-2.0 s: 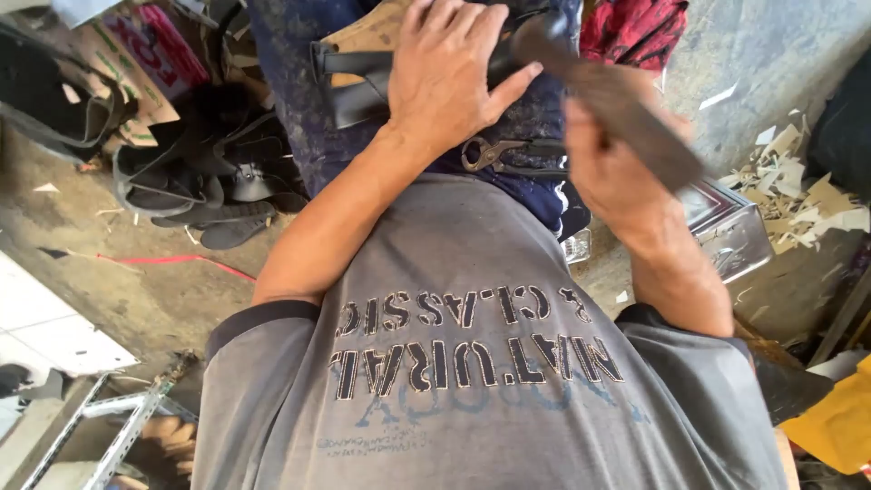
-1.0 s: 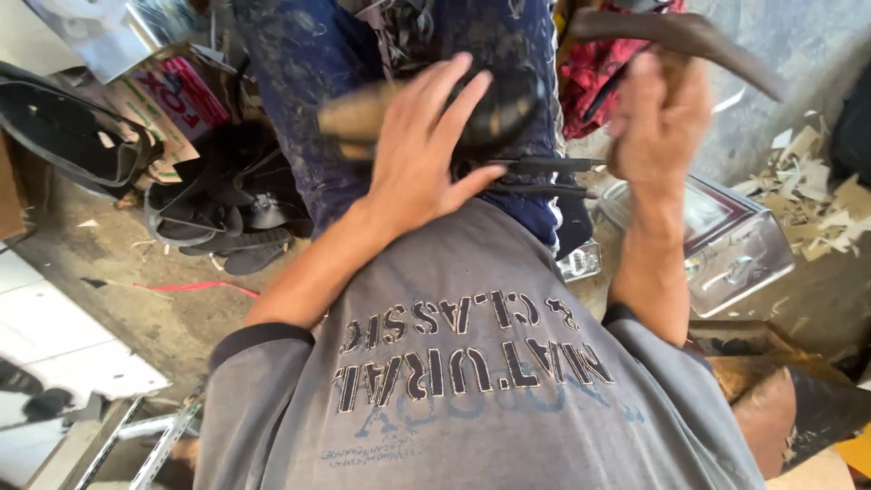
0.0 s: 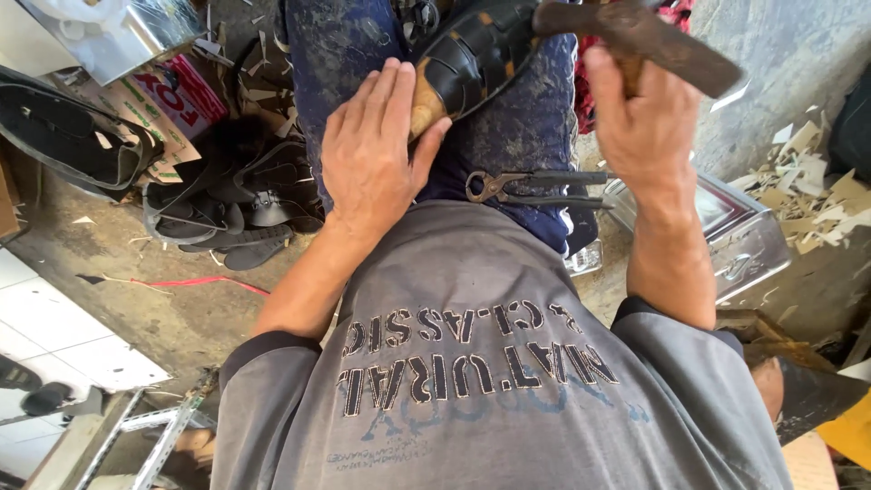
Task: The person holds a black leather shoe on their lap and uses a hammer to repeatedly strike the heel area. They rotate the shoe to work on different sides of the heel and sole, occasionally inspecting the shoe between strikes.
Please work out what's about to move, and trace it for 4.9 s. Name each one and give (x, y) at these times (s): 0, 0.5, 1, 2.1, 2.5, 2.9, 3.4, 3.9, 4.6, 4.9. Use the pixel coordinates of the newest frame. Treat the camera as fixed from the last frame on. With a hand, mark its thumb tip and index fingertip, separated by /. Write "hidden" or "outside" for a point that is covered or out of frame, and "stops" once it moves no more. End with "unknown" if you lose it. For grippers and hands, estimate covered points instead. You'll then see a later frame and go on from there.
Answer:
black leather shoe on wooden last: (449, 75) (445, 67) (321, 62) (324, 103) (344, 107) (351, 114) (427, 161) (412, 146) (433, 110) (436, 123)
metal pincers with black handles: (533, 188) (533, 188) (533, 188) (533, 188) (533, 188) (533, 188) (533, 188) (548, 186) (570, 182) (465, 188)
left hand: (446, 115)/(406, 69) (482, 168)/(477, 177) (245, 77)/outside (249, 101)/(313, 37) (269, 97)/(336, 36) (280, 101)/(352, 46) (387, 116)/(452, 124) (413, 216)/(356, 134) (388, 178)/(389, 133) (390, 180)/(386, 129)

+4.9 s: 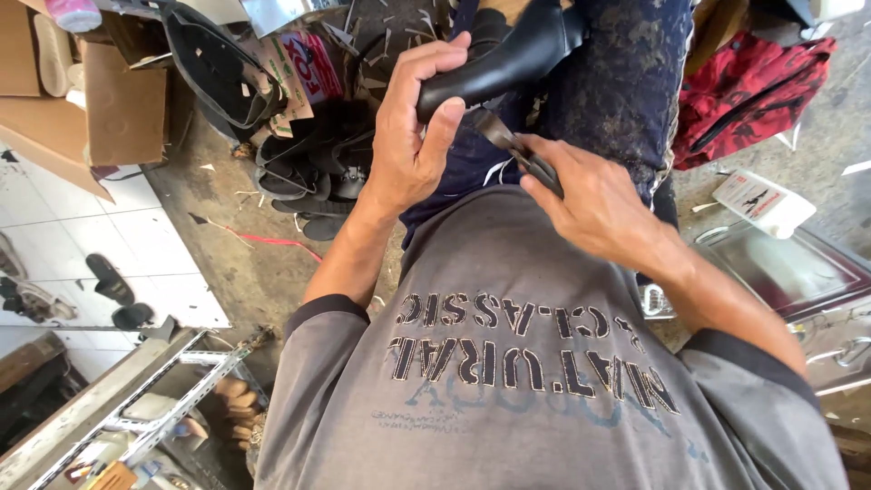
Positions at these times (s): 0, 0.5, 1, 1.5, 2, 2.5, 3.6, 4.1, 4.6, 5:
black leather shoe on wooden last: (506, 57) (510, 47) (522, 62) (498, 48) (520, 60) (524, 67) (528, 75) (523, 63) (532, 83) (524, 51)
metal pincers with black handles: (525, 155) (558, 171) (538, 150) (645, 180) (534, 171) (550, 157) (561, 169) (545, 185) (575, 182) (571, 190)
left hand: (455, 100)/(462, 61) (443, 91)/(452, 51) (473, 103)/(477, 61) (429, 70)/(442, 35) (468, 92)/(473, 50) (489, 115)/(488, 68) (481, 131)/(496, 78) (477, 117)/(489, 64) (496, 141)/(502, 89) (400, 50)/(416, 2)
right hand: (527, 180)/(525, 140) (562, 200)/(561, 192) (538, 179)/(531, 143) (656, 219)/(632, 201) (534, 195)/(522, 164) (552, 177)/(564, 194) (588, 194)/(570, 135) (584, 204)/(551, 162) (613, 204)/(597, 171) (576, 220)/(576, 188)

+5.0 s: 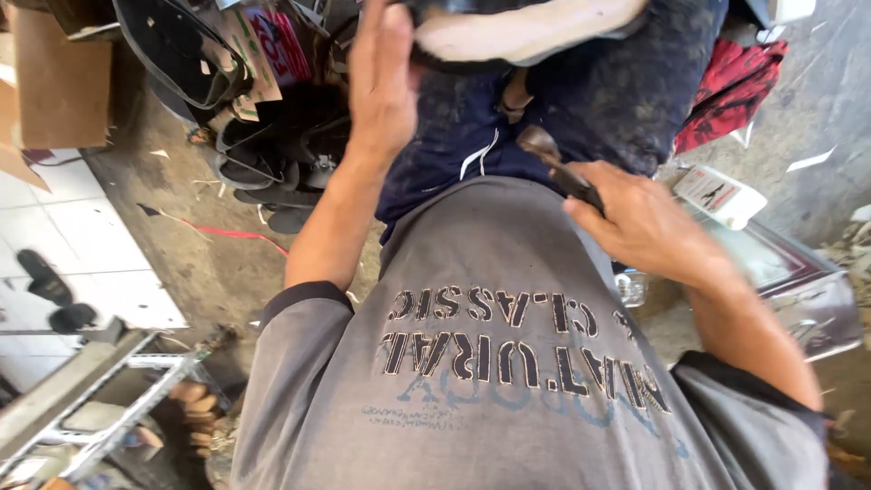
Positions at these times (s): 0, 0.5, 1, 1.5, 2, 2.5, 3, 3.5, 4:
black leather shoe on wooden last: (524, 27) (506, 34) (495, 36) (493, 3) outside outside outside outside outside
metal pincers with black handles: (566, 174) (513, 122) (505, 117) (524, 92) (523, 69) (523, 63) (524, 71) (526, 87) (526, 96)
left hand: (395, 19)/outside (451, 57)/(448, 18) (451, 81)/(450, 32) (450, 49)/outside (455, 32)/outside (439, 5)/outside (439, 2)/outside (440, 34)/outside (457, 25)/outside
right hand: (567, 206)/(566, 175) (513, 146)/(506, 119) (498, 144)/(495, 143) (519, 109)/(528, 92) (529, 92)/(533, 91) (520, 81)/(528, 74) (520, 83)/(525, 66) (525, 105)/(533, 103) (518, 102)/(529, 105)

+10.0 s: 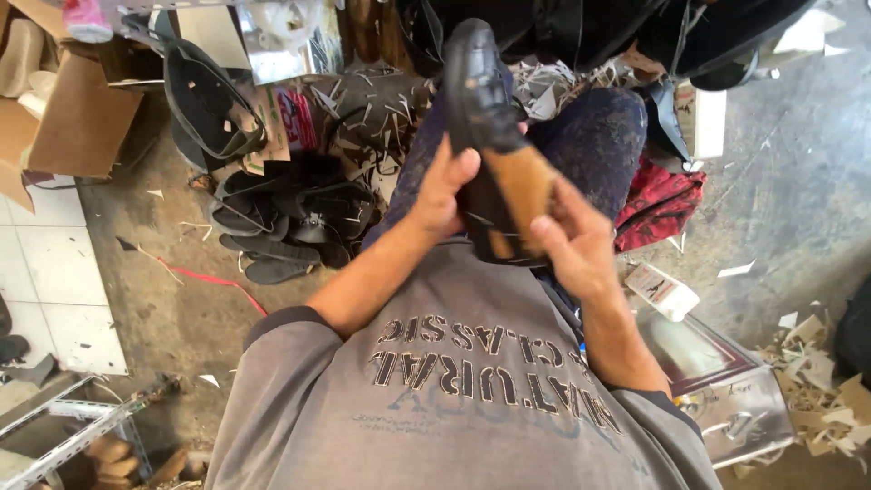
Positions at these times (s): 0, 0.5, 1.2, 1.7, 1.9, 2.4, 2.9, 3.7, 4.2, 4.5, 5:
black leather shoe on wooden last: (497, 150) (488, 164) (444, 120) (432, 123) (437, 127) (508, 147) (512, 142) (532, 114) (525, 115) (522, 107) (524, 107)
metal pincers with black handles: (548, 270) (548, 270) (548, 270) (548, 270) (548, 270) hidden hidden (560, 192) (576, 197) (567, 196) (504, 180)
left hand: (470, 151)/(483, 98) (456, 171)/(519, 112) (399, 81)/(465, 61) (384, 80)/(443, 70) (391, 82)/(449, 70) (470, 154)/(526, 180) (504, 166)/(500, 128) (488, 112)/(495, 86) (474, 112)/(486, 93) (458, 108)/(473, 87) (473, 110)/(487, 90)
right hand: (537, 220)/(544, 176) (565, 210)/(559, 183) (576, 178)/(565, 168) (570, 177)/(563, 168) (570, 176)/(563, 168) (509, 177)/(534, 140) (553, 230)/(568, 224) (530, 232)/(530, 198) (590, 202)/(528, 202) (565, 209)/(538, 202) (501, 205)/(500, 215)

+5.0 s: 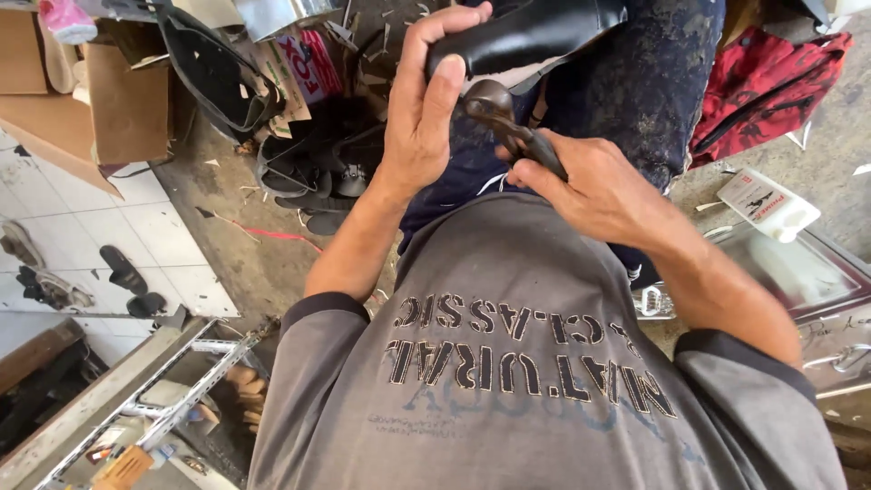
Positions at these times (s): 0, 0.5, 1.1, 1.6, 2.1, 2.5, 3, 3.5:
black leather shoe on wooden last: (528, 38) (532, 24) (543, 26) (575, 60) (557, 54) (573, 56) (555, 55) (545, 77)
metal pincers with black handles: (520, 133) (551, 116) (536, 113) (606, 139) (581, 175) (584, 124) (605, 115) (594, 153)
left hand: (452, 63)/(474, 20) (458, 53)/(477, 11) (460, 44)/(483, 3) (519, 109)/(543, 46) (490, 93)/(518, 28) (506, 98)/(533, 30) (494, 90)/(522, 31) (524, 114)/(532, 66)
right hand: (520, 164)/(523, 173) (564, 148)/(555, 122) (542, 141)/(521, 119) (625, 171)/(618, 110) (588, 196)/(601, 175) (589, 159)/(574, 117) (645, 137)/(629, 91) (606, 188)/(622, 148)

